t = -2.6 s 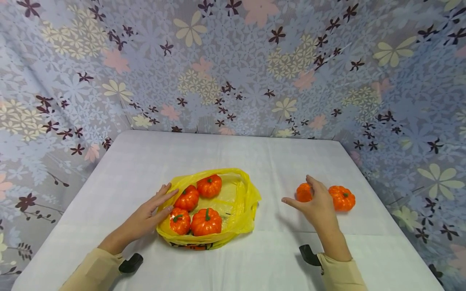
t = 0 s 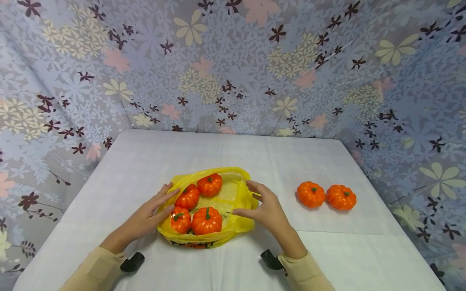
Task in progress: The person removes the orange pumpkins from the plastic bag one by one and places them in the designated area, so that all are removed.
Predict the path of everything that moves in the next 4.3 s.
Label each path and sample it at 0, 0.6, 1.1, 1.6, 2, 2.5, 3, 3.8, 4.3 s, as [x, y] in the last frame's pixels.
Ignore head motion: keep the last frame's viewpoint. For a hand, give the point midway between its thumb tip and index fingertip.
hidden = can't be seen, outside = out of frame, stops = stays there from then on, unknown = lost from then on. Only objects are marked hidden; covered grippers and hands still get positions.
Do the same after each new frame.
small orange pumpkin: [207, 221] [207, 221] [207, 221] [207, 221] [207, 221] [207, 222] [208, 221] [209, 214] [212, 208]
right hand: [245, 196] [231, 202] [223, 207] [216, 211] [214, 216] [213, 220] [213, 219] [214, 212] [218, 206]

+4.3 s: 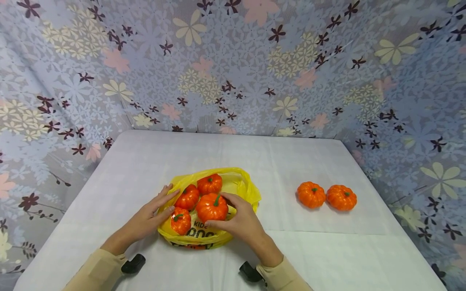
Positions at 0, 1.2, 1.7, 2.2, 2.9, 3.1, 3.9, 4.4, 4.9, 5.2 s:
small orange pumpkin: [212, 209] [258, 185] [274, 184] [279, 187] [282, 191] stops
right hand: [218, 207] [265, 183] [280, 183] [286, 185] [287, 191] [288, 192] [290, 192] [293, 186] [287, 181] [278, 183]

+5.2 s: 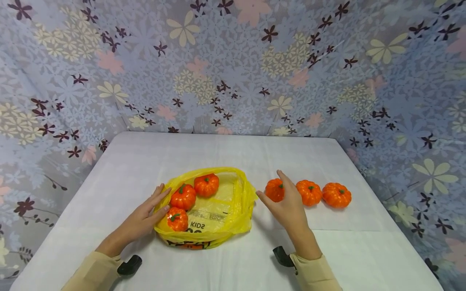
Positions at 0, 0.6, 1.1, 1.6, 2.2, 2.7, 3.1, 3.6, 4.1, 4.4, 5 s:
right hand: [273, 182] [260, 190] [252, 191] [244, 194] [234, 199] [224, 201] [219, 202] [211, 204] [203, 206] [197, 210] [191, 216]

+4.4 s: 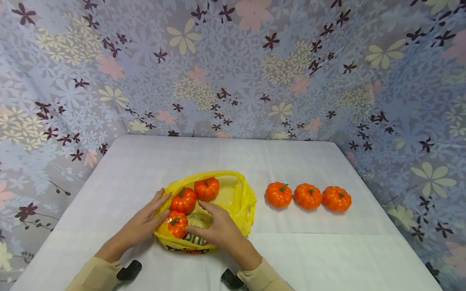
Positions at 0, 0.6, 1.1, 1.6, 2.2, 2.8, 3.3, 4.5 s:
small orange pumpkin: [177, 225] [177, 225] [177, 225] [179, 225] [180, 225] [182, 225] [184, 223] [198, 209]
right hand: [198, 213] [191, 219] [189, 222] [186, 225] [188, 224] [191, 224] [194, 221] [209, 209]

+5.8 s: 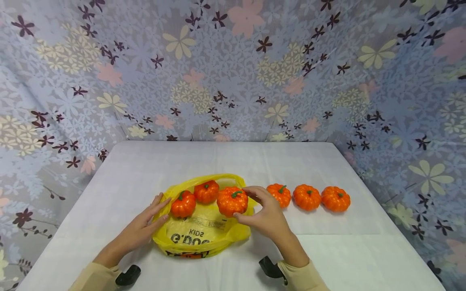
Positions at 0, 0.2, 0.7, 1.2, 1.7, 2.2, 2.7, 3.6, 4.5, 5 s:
small orange pumpkin: [232, 202] [239, 202] [251, 204] [270, 208] [288, 211] [306, 212] [325, 219] [341, 229] stops
right hand: [242, 202] [249, 202] [262, 204] [281, 208] [299, 212] [317, 212] [335, 219] [353, 228] stops

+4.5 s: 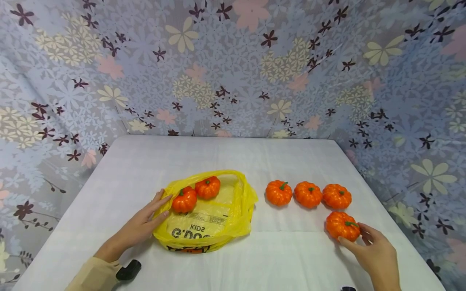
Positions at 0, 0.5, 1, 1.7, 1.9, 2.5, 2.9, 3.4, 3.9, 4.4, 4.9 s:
right hand: [353, 230] [354, 228] [370, 221] [360, 214] [353, 209] [328, 196] [309, 191] [286, 192] [270, 194] [260, 197] [250, 196]

